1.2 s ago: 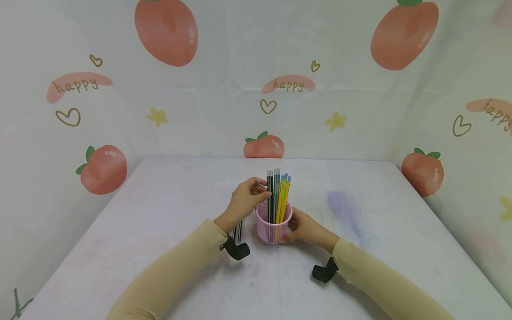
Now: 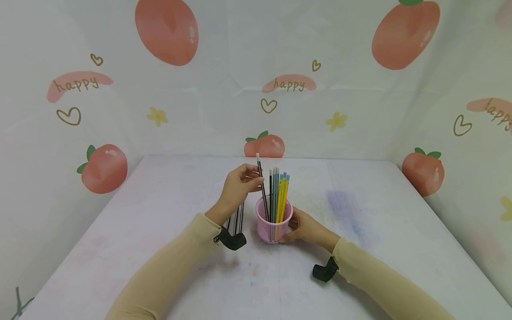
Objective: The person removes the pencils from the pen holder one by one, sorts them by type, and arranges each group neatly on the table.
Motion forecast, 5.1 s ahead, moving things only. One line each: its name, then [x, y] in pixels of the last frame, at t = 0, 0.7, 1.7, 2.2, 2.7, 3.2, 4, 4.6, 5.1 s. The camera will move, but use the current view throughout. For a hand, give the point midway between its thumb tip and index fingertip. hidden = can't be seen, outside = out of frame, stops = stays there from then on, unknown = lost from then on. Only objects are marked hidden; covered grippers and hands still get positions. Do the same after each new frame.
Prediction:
black striped pencil: [263, 188] [239, 162] [228, 191] [225, 207] [224, 213] [224, 216] [226, 216] [225, 216] [225, 221]
left hand: [260, 176] [228, 148] [225, 169] [225, 185] [224, 195] [225, 199] [225, 200] [225, 200] [227, 190]

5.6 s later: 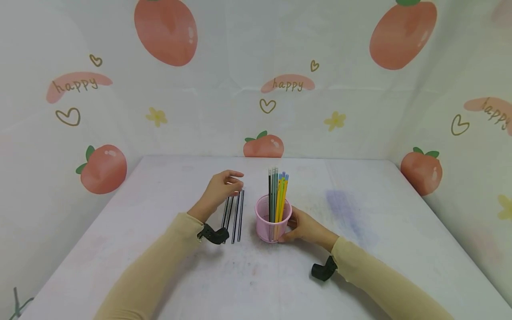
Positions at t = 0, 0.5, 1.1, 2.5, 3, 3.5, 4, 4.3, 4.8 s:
black striped pencil: [270, 203] [270, 203] [270, 203] [269, 201] [264, 193] [254, 172] [234, 164] [229, 170] [221, 193]
left hand: [240, 180] [254, 181] [266, 189] [267, 190] [262, 181] [247, 159] [229, 149] [224, 152] [219, 172]

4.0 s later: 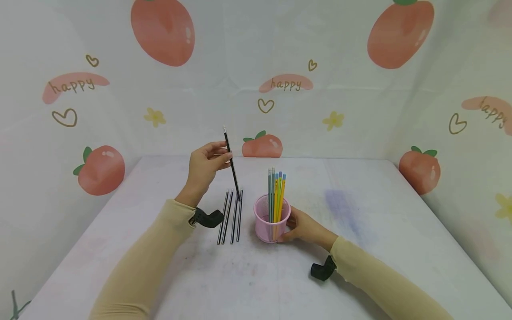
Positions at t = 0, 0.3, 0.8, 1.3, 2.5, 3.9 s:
black striped pencil: [232, 164] [227, 171] [220, 194] [217, 209] [219, 215] [222, 204]
left hand: [227, 149] [222, 152] [218, 172] [217, 190] [217, 201] [217, 199]

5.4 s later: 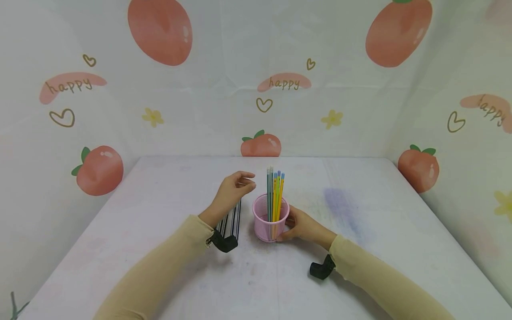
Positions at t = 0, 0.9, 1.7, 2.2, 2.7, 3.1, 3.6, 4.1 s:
teal pencil: [269, 203] [269, 203] [269, 202] [266, 195] [251, 173] [233, 163] [219, 170] [214, 180]
left hand: [252, 181] [265, 186] [267, 187] [262, 178] [244, 155] [223, 144] [209, 148] [207, 159]

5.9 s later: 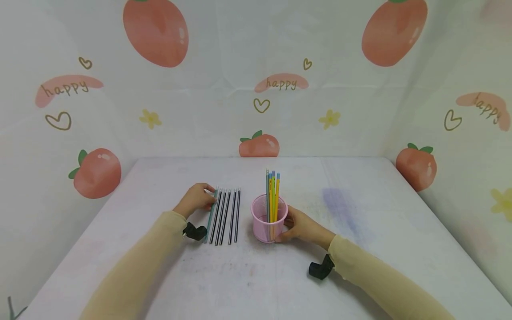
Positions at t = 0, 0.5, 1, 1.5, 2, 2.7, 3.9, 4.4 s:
left hand: [212, 197] [211, 199] [211, 199] [211, 199] [216, 181] [241, 171] [266, 189] [264, 186]

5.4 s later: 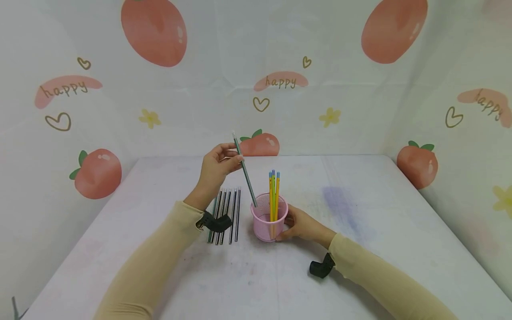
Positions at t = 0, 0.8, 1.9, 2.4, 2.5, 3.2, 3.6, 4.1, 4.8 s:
teal pencil: [245, 171] [225, 166] [207, 207] [208, 215] stops
left hand: [237, 152] [219, 145] [208, 184] [207, 195] [207, 196] [207, 198] [208, 199] [208, 199] [210, 189]

